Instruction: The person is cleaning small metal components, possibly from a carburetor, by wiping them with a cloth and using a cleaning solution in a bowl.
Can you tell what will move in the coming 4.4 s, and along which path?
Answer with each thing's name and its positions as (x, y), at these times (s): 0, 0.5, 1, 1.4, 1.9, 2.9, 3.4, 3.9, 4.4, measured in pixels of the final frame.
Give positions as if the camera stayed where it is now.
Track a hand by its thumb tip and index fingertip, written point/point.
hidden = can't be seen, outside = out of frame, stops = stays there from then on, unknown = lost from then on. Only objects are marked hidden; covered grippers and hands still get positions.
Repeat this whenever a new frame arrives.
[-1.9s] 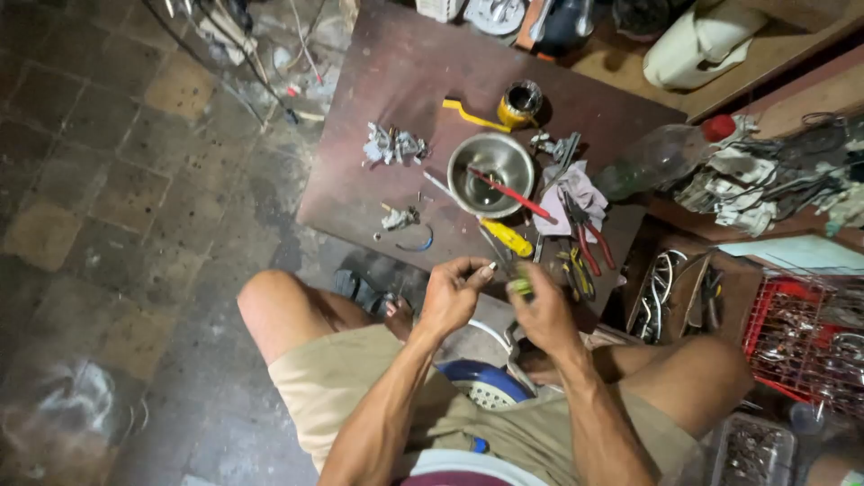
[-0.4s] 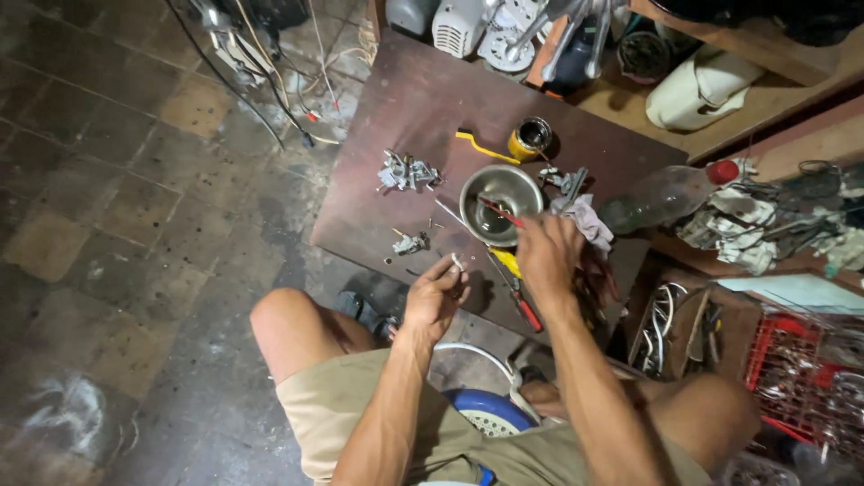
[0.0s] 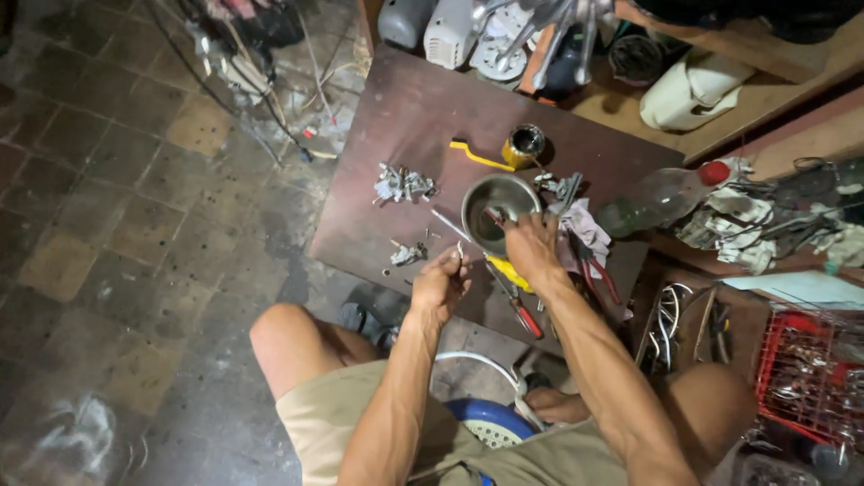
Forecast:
red toothbrush: (499, 221) (493, 232) (502, 248) (512, 248) (511, 244) (512, 246) (509, 244) (523, 239) (508, 246)
small silver cylindrical part: (460, 251) (468, 237) hidden hidden hidden hidden hidden (476, 235) (469, 231)
left hand: (458, 254)/(458, 247) (466, 238)/(470, 233) (473, 248)/(478, 241) (479, 244)/(485, 237) (483, 237)/(490, 233) (477, 234)/(479, 230) (481, 227)/(481, 223) (466, 232)/(472, 227) (470, 230)/(473, 235)
right hand: (511, 239)/(509, 237) (507, 242)/(500, 237) (514, 256)/(505, 250) (523, 255)/(513, 249) (521, 253)/(512, 247) (519, 255)/(512, 250) (519, 253)/(513, 247) (528, 249)/(523, 243) (519, 258)/(513, 252)

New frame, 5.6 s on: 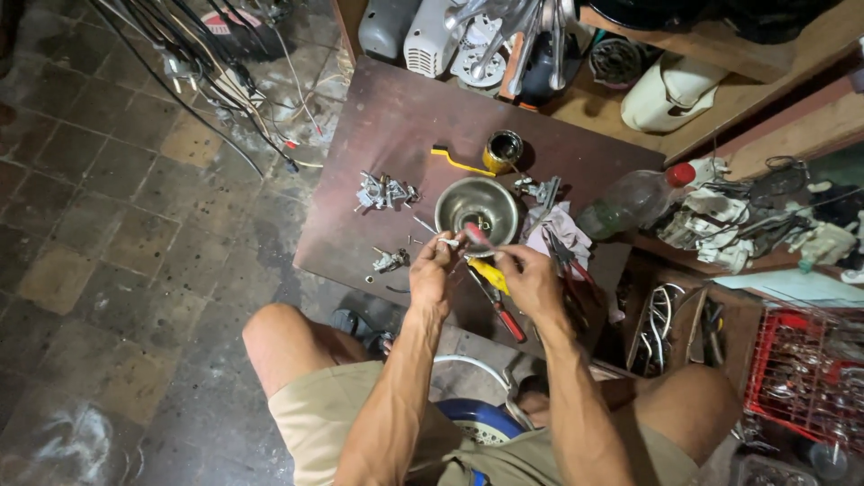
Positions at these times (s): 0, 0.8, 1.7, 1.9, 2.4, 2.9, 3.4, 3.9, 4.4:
pale pink cloth: (560, 234) (560, 234) (560, 234) (560, 234) (560, 234) (572, 210) (525, 304) (541, 378) (526, 332)
small silver cylindrical part: (450, 242) (458, 247) (447, 250) (436, 255) (445, 281) (462, 289) hidden hidden hidden
left hand: (441, 242)/(446, 233) (468, 249)/(464, 242) (451, 250)/(448, 245) (441, 256)/(436, 251) (451, 283)/(446, 279) (467, 291)/(463, 285) (516, 283)/(516, 270) (538, 364)/(539, 338) (512, 339)/(510, 334)
right hand: (501, 259)/(495, 253) (494, 254)/(487, 247) (493, 254)/(483, 243) (507, 243)/(500, 238) (568, 240)/(570, 234) (599, 212)/(604, 205) (526, 308)/(543, 279) (555, 308)/(546, 300) (531, 302)/(515, 313)

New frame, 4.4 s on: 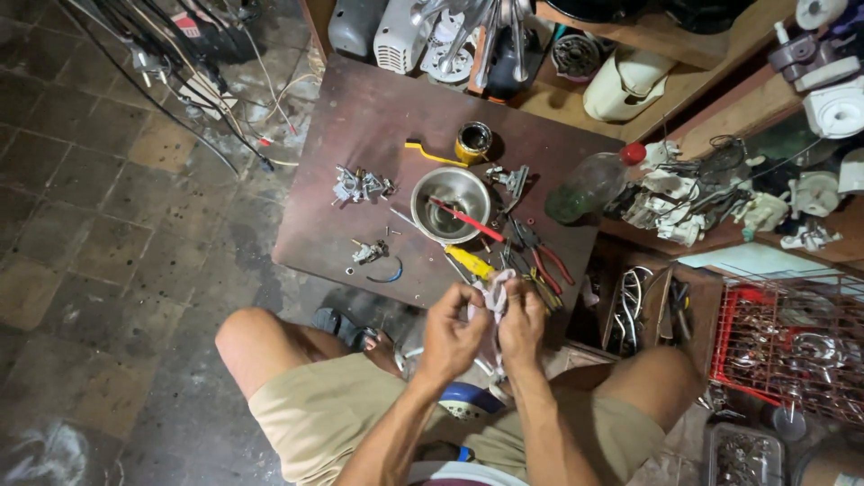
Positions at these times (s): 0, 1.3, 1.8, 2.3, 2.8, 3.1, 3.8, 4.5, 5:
pale pink cloth: (495, 300) (466, 338) (439, 341) (438, 323) (497, 325) (523, 294) (536, 282) (513, 251) (537, 255)
small silver cylindrical part: hidden (445, 311) (439, 307) (394, 271) (362, 245) (360, 239) (362, 237) (366, 232) (369, 228)
left hand: (486, 313)/(483, 308) (453, 317)/(450, 307) (447, 315)/(447, 309) (444, 313)/(449, 310) (361, 248)/(363, 244) (359, 241)/(360, 239) (363, 242)/(361, 237) (370, 236)/(367, 228) (418, 236)/(420, 232)
right hand: (502, 276)/(488, 289) (479, 311)/(477, 300) (453, 320)/(442, 331) (438, 303)/(442, 308) (509, 264)/(513, 264) (538, 234)/(541, 230) (535, 228)/(539, 223) (513, 233)/(525, 226) (466, 216)/(466, 212)

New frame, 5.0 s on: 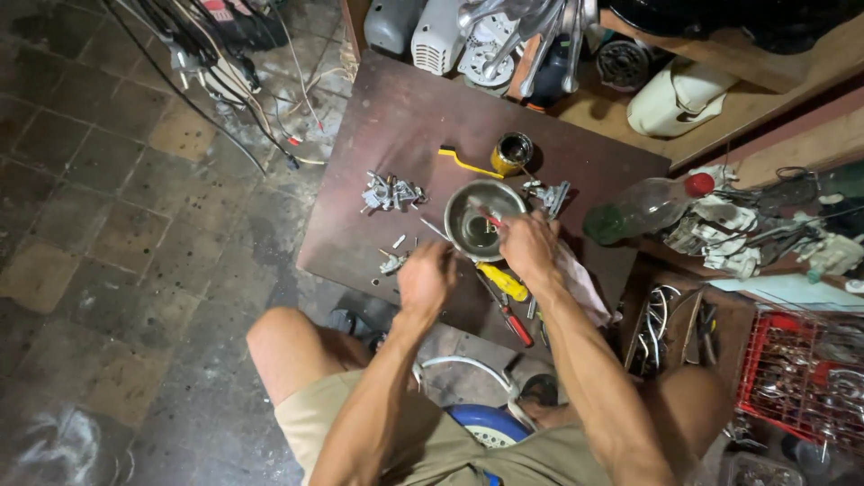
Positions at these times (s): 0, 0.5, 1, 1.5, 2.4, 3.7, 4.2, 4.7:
red toothbrush: (495, 223) (531, 246) (506, 262) (502, 259) (503, 253) (498, 234) (495, 247) (505, 246)
left hand: (455, 255)/(456, 250) (483, 231)/(482, 235) (476, 245)/(476, 225) (482, 249)/(475, 235) (473, 233)/(478, 234) (455, 233)/(462, 237) (463, 230)/(465, 238) (470, 235)/(474, 239)
right hand: (502, 233)/(502, 228) (540, 266)/(540, 259) (515, 275)/(509, 261) (511, 277)/(507, 265) (510, 267)/(507, 256) (500, 244)/(507, 237) (508, 260)/(498, 250) (517, 263)/(511, 251)

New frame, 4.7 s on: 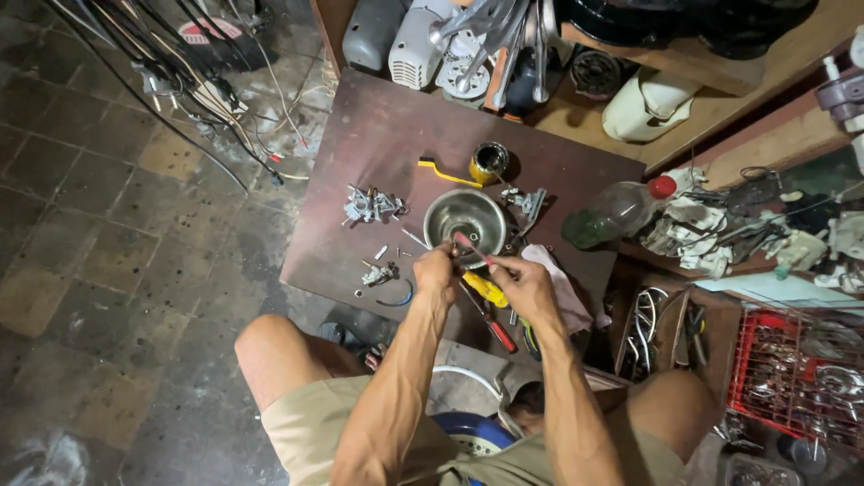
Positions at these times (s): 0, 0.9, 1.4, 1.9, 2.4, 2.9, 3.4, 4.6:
small brass fitting: (454, 247) (453, 245) (460, 239) (466, 238) (467, 236) (462, 234) (427, 223) (442, 235)
left hand: (450, 244)/(454, 248) (446, 240)/(455, 246) (460, 242)/(458, 239) (466, 238)/(465, 237) (473, 237)/(468, 232) (478, 243)/(470, 243) (429, 225)/(429, 222) (438, 229)/(440, 240)
right hand: (493, 270)/(488, 258) (493, 268)/(488, 257) (489, 264)/(484, 255) (492, 266)/(488, 255) (493, 265)/(490, 256) (490, 268)/(487, 258) (474, 262)/(469, 261) (482, 269)/(480, 258)

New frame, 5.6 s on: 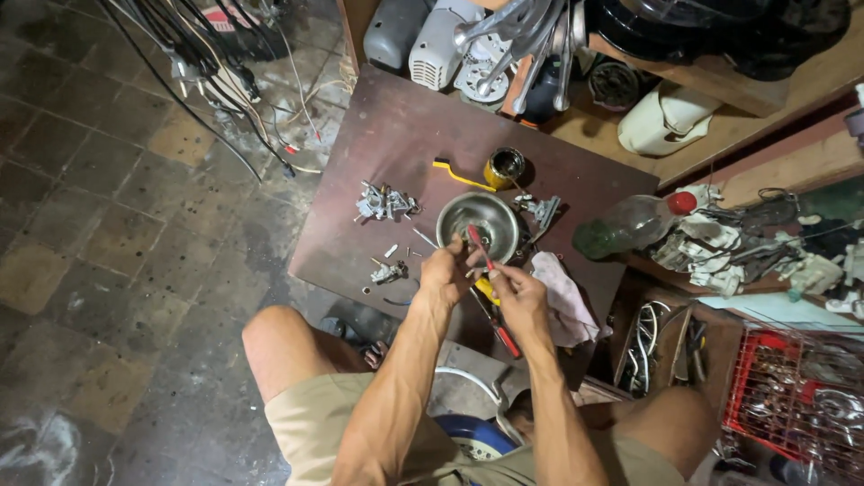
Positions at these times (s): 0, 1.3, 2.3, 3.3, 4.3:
red toothbrush: (487, 259) (497, 248) stops
small brass fitting: (459, 240) (447, 247) (454, 292) (444, 281) (474, 254)
left hand: (457, 236)/(467, 241) (449, 247)/(449, 245) (459, 296)/(459, 290) (437, 277)/(441, 274) (470, 251)/(473, 245)
right hand: (493, 274)/(492, 264) (505, 262)/(503, 253) (505, 278)/(503, 273) (518, 282)/(524, 278) (483, 275)/(476, 283)

